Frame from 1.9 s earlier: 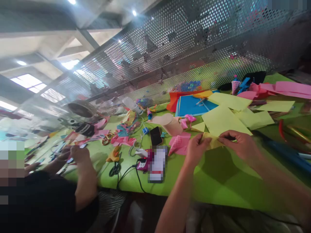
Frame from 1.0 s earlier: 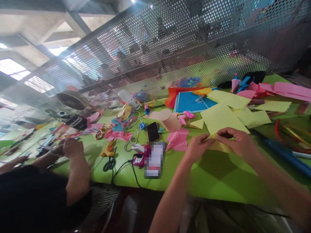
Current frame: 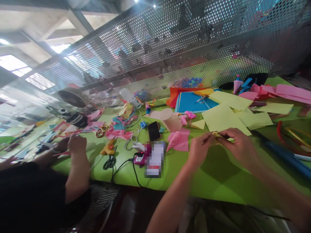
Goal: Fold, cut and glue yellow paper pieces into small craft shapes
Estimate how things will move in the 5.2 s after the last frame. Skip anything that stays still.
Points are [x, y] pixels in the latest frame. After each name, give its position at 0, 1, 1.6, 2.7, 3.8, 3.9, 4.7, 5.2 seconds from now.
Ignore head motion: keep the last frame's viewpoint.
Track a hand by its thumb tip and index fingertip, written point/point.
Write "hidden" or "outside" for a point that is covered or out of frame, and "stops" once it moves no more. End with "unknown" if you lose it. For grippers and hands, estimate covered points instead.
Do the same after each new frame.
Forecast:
folded yellow paper piece: [216, 137] [215, 139] [214, 141] [217, 135] [214, 136] [213, 135] [221, 136] [223, 141]
left hand: [214, 136]/[217, 133] [215, 136]/[219, 137] [214, 135]/[212, 141] [216, 140]/[213, 142] [206, 130]/[207, 133] [205, 130]/[205, 133] [211, 134]/[210, 133] [208, 134]/[210, 133]
right hand: [217, 137]/[217, 138] [218, 137]/[218, 138] [219, 136]/[220, 137] [223, 133]/[224, 135] [214, 137]/[213, 136] [215, 136]/[215, 139] [222, 136]/[221, 131] [226, 136]/[224, 133]

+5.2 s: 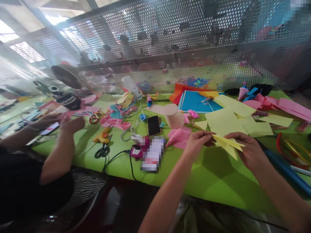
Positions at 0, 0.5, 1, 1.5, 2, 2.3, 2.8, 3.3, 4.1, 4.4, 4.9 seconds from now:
folded yellow paper piece: [227, 144] [228, 143] [231, 141] [222, 136] [227, 141] [230, 144] [229, 146] [224, 144] [221, 138] [221, 139] [219, 135]
left hand: [214, 136]/[215, 135] [217, 136]/[214, 138] [214, 134]/[213, 139] [215, 134]/[212, 138] [216, 138]/[214, 136] [216, 136]/[216, 135] [217, 135]/[216, 137] [214, 135]/[212, 134] [212, 132]/[210, 137] [212, 134]/[212, 137] [211, 133]/[206, 141]
right hand: [231, 140]/[229, 137] [228, 139]/[228, 134] [232, 138]/[231, 135] [234, 134]/[227, 129] [228, 139]/[228, 133] [230, 139]/[229, 137] [230, 140]/[226, 139] [230, 141]/[221, 135] [224, 139]/[223, 137] [223, 141]/[221, 138] [233, 133]/[226, 136]

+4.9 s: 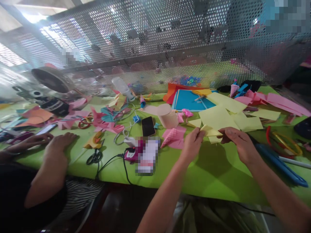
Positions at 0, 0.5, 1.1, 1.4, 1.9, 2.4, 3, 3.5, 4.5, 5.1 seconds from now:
folded yellow paper piece: [212, 133] [214, 133] [214, 133] [216, 135] [226, 130] [223, 131] [219, 133] stops
small yellow paper triangle: [196, 122] [196, 122] [196, 122] [196, 122] [199, 123] [202, 127] [209, 132] [206, 126] hidden hidden
left hand: [204, 131]/[200, 139] [206, 132]/[204, 140] [206, 133]/[203, 141] [207, 134]/[205, 141] [202, 130]/[198, 124] [196, 120]/[198, 127] [212, 130]/[211, 128] [204, 130]/[204, 128] [211, 135]/[207, 125] [209, 128]/[211, 129]
right hand: [225, 130]/[219, 133] [222, 132]/[222, 136] [223, 131]/[222, 133] [220, 136]/[221, 135] [230, 128]/[233, 128] [230, 129]/[232, 128] [224, 131]/[227, 130] [226, 131]/[228, 129] [226, 130]/[228, 128] [222, 132]/[223, 129]

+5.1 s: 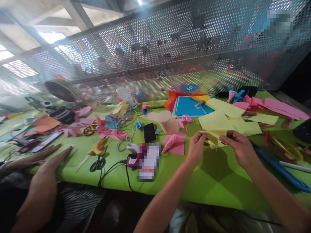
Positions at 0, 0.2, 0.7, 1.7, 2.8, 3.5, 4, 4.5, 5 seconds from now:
left hand: [208, 133]/[210, 134] [210, 134]/[212, 133] [210, 135]/[215, 132] [212, 136]/[216, 132] [217, 138]/[218, 136] [217, 139]/[216, 141] [216, 139]/[217, 142] [214, 139]/[215, 142] [224, 147]/[220, 146]

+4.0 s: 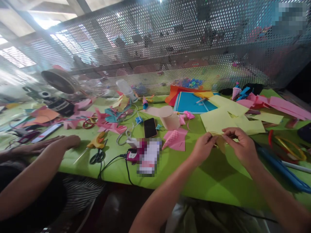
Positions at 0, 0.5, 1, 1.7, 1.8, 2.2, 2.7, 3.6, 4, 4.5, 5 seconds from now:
folded yellow paper piece: [219, 140] [218, 140] [221, 139] [221, 138] [218, 141] [215, 139] [216, 141] [215, 138] [213, 138] [219, 145] [215, 134]
left hand: [219, 136]/[219, 140] [216, 137]/[217, 139] [227, 145]/[222, 144] [218, 138]/[216, 134] [212, 133]/[212, 130] [206, 130]/[206, 133] [210, 134]/[213, 128] [212, 133]/[209, 137] [210, 132]/[206, 138] [218, 142]/[218, 143] [216, 136]/[212, 139]
right hand: [224, 135]/[225, 135] [222, 136]/[223, 134] [226, 133]/[227, 135] [225, 134]/[228, 135] [222, 136]/[224, 138] [220, 137]/[220, 130] [221, 136]/[222, 136] [218, 138]/[221, 143] [219, 137]/[220, 142] [229, 139]/[225, 138] [218, 140]/[223, 144]

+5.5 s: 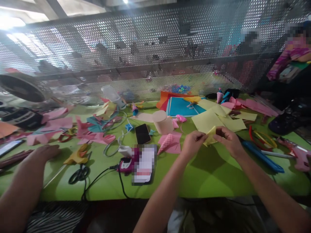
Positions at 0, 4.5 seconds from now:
red-handled scissors: [260, 137] [221, 152]
left hand: [206, 136]/[207, 139] [201, 129]/[201, 132]
right hand: [212, 137]/[212, 133] [219, 150]/[213, 145]

